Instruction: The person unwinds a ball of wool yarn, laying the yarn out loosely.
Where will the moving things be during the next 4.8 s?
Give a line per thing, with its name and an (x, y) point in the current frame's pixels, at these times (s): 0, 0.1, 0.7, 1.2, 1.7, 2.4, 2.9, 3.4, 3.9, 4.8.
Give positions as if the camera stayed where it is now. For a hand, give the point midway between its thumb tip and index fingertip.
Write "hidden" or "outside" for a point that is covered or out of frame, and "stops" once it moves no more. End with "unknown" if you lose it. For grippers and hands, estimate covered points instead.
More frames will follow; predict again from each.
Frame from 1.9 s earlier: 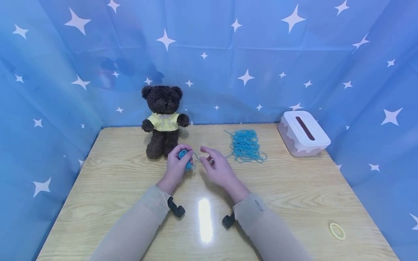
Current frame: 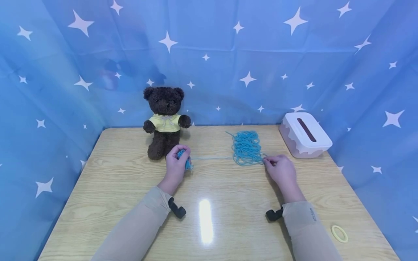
right hand: (271, 159) (270, 159) (242, 156) (203, 160) (214, 159) (259, 148) (274, 155) (271, 161) (258, 155) (210, 158)

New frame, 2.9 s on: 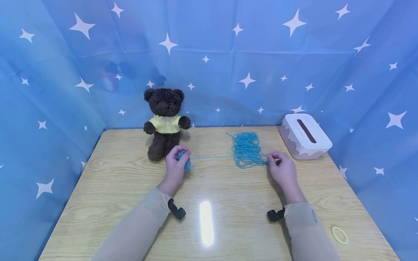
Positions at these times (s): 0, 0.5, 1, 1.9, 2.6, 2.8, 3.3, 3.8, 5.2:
turquoise yarn ball: (185, 160) (185, 161) (186, 161) (185, 160) (186, 161) (186, 161) (185, 162) (186, 162) (193, 164)
left hand: (194, 152) (195, 151) (196, 152) (197, 152) (196, 152) (196, 152) (195, 152) (196, 153) (205, 155)
right hand: (274, 156) (271, 162) (258, 156) (209, 159) (257, 154) (267, 155) (269, 161) (238, 158) (231, 151)

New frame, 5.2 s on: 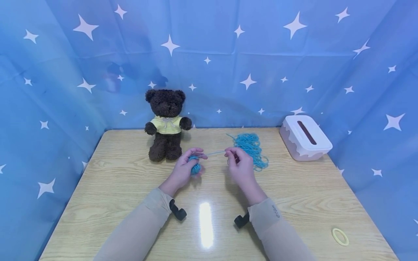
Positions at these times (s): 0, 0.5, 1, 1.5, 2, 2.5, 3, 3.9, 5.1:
turquoise yarn ball: (194, 165) (190, 158) (183, 157) (185, 157) (190, 158) (193, 159) (189, 158) (182, 158) (186, 159)
left hand: (206, 156) (204, 156) (197, 153) (198, 154) (203, 155) (206, 157) (203, 156) (194, 156) (200, 153)
right hand: (231, 151) (253, 153) (273, 155) (272, 164) (237, 159) (208, 165) (224, 159) (269, 156) (252, 166)

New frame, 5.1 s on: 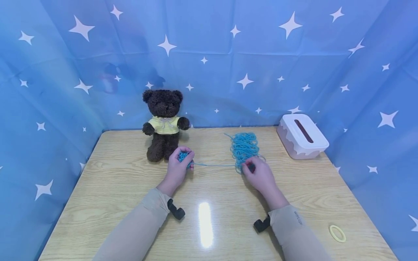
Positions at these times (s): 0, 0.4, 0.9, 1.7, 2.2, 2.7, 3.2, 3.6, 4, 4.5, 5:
right hand: (249, 164) (243, 157) (208, 160) (236, 152) (264, 154) (262, 161) (218, 161) (210, 164) (233, 153) (259, 149) (268, 159)

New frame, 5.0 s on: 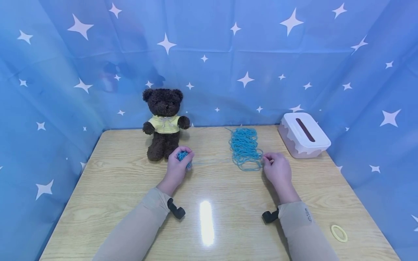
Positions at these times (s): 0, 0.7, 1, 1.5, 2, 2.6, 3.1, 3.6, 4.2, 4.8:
right hand: (269, 158) (211, 161) (203, 165) (240, 150) (270, 150) (269, 161) (216, 165) (216, 161) (256, 149) (269, 156)

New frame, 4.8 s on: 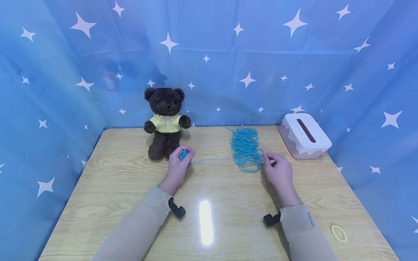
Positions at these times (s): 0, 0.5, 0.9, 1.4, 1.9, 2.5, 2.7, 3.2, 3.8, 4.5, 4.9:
right hand: (270, 156) (267, 158) (227, 160) (205, 166) (224, 153) (258, 150) (268, 151) (267, 163) (219, 162) (222, 158) (251, 152)

